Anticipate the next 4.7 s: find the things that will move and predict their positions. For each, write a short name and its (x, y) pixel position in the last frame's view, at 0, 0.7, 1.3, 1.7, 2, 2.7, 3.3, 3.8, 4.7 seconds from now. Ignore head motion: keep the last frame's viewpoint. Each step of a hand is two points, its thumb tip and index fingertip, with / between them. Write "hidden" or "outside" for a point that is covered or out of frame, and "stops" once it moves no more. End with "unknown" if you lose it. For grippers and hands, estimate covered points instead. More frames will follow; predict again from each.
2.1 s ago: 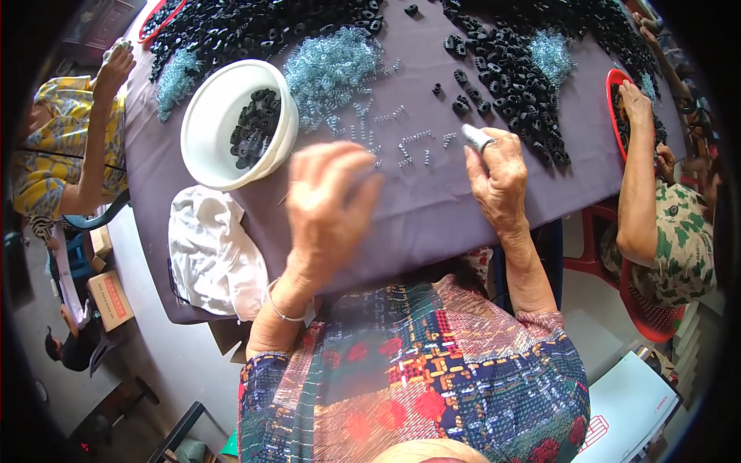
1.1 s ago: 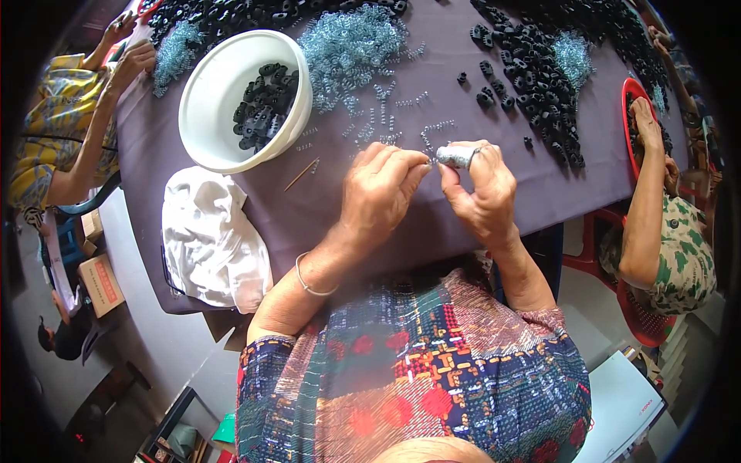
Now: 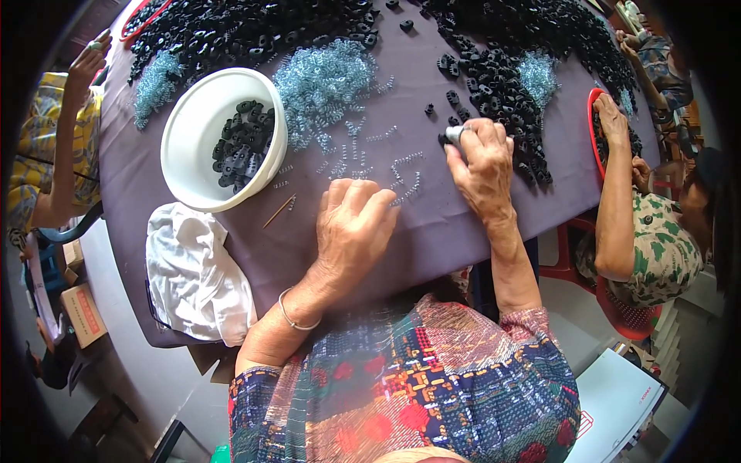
black plastic housing: (445, 139) (441, 155) (396, 203) (384, 190) (387, 191) (398, 197) (404, 204) (401, 207) (406, 213)
left hand: (388, 212)/(391, 196) (394, 210)/(391, 192) (390, 202)/(393, 186) (389, 197)/(384, 184) (389, 199)/(387, 186) (396, 208)/(394, 192) (401, 215)/(399, 199) (396, 214)/(399, 204) (405, 215)/(406, 207)
right hand: (450, 149)/(456, 139) (446, 164)/(452, 153) (406, 213)/(407, 193) (443, 165)/(443, 151) (430, 160)/(433, 152) (430, 196)/(434, 186) (428, 212)/(437, 208) (440, 197)/(438, 182) (438, 150)/(434, 138)

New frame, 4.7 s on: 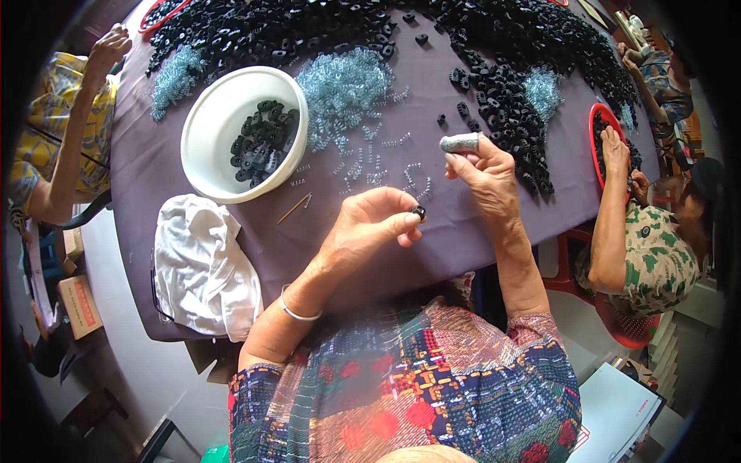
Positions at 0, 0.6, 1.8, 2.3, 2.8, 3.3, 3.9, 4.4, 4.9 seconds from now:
black plastic housing: (418, 213) (415, 201) (417, 204) (415, 207) (413, 206) (412, 204) (412, 191) (409, 203) (413, 209)
left hand: (415, 217)/(416, 210) (413, 210)/(415, 201) (414, 212)/(415, 202) (413, 215)/(413, 205) (412, 214)/(412, 204) (412, 213)/(411, 204) (406, 200)/(407, 193) (401, 201)/(405, 200) (406, 204)/(411, 206)
right hand: (448, 157)/(444, 146) (435, 199)/(429, 183) (432, 201)/(426, 188) (427, 206)/(423, 196) (424, 205)/(421, 195) (424, 209)/(423, 201) (413, 216)/(420, 175) (404, 216)/(416, 186) (408, 218)/(416, 194)

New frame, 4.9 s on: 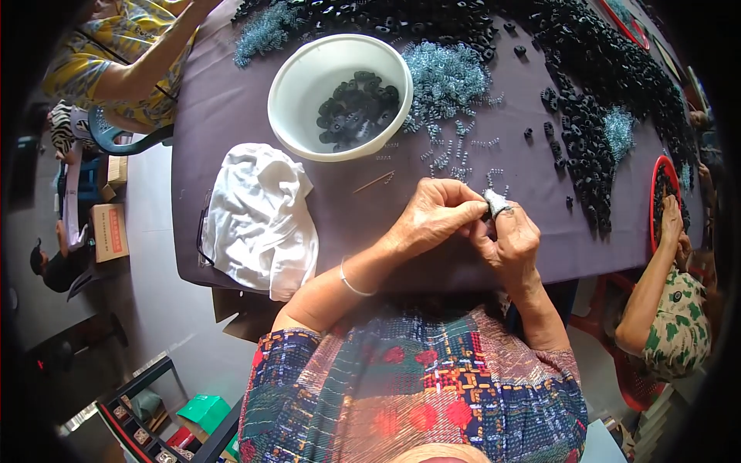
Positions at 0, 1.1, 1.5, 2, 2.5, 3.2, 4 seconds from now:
black plastic housing: (486, 213) (489, 206) (488, 213) (369, 107) hidden hidden hidden
left hand: (483, 206)/(485, 210) (475, 187)/(482, 200) (489, 219)/(486, 214) (370, 116)/(361, 100) (400, 136)/(400, 124) (486, 238)/(494, 229) (478, 233)/(488, 227)
right hand: (478, 220)/(492, 199) (483, 215)/(500, 193) (498, 222)/(516, 186) (550, 192)/(558, 181) (537, 173)/(546, 160) (530, 191)/(530, 169) (532, 183)/(532, 166)

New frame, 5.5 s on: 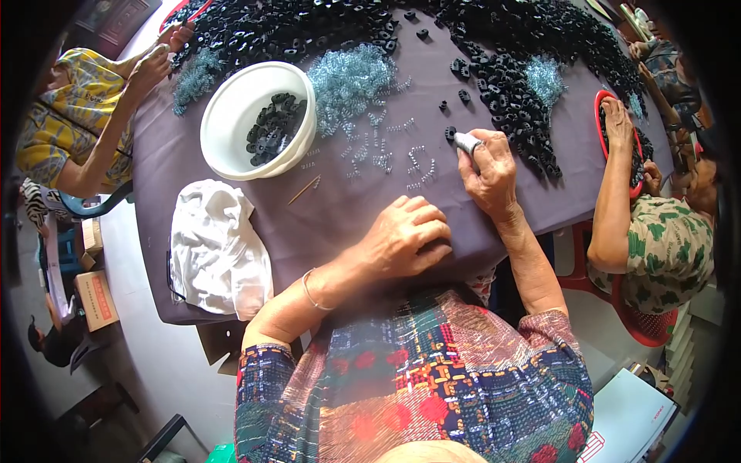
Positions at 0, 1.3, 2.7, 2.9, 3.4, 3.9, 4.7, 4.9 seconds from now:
black plastic housing: (450, 134) (468, 140) stops
black plastic housing: hidden hidden (425, 196) (432, 220) (422, 189) (427, 192) (423, 186) (428, 189)
left hand: (440, 250)/(444, 236) (411, 190)/(411, 177) (414, 188)/(422, 187) (424, 216)/(425, 219) (414, 188)/(419, 189) (419, 194)/(423, 190) (411, 186)/(421, 184) (417, 190)/(427, 188)
right hand: (462, 151)/(464, 141) (463, 169)/(471, 146) (428, 205)/(433, 187) (435, 231)/(434, 208) (458, 191)/(464, 180) (450, 193)/(451, 177) (440, 194)/(437, 165) (438, 195)/(436, 167)

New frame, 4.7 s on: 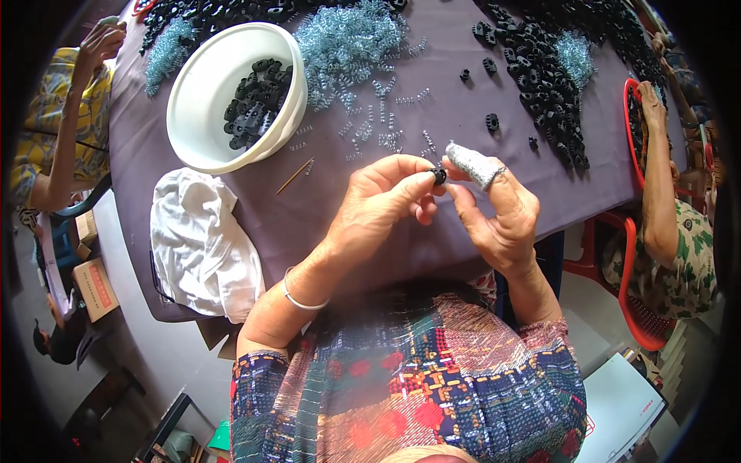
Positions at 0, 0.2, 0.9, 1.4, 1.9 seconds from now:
black plastic housing: (439, 176) (445, 180) (435, 191) (440, 192) (446, 191)
small black plastic plunger: (464, 75) (464, 75) (464, 75) (468, 77) (469, 93)
left hand: (426, 177)/(436, 173) (432, 181)/(443, 177) (427, 192)/(435, 190) (433, 193)/(437, 191) (441, 192)/(444, 194)
right hand: (459, 186)/(458, 153) (456, 188)/(458, 156) (559, 146)/(563, 134) (476, 84)/(482, 68) (475, 100)/(469, 76)

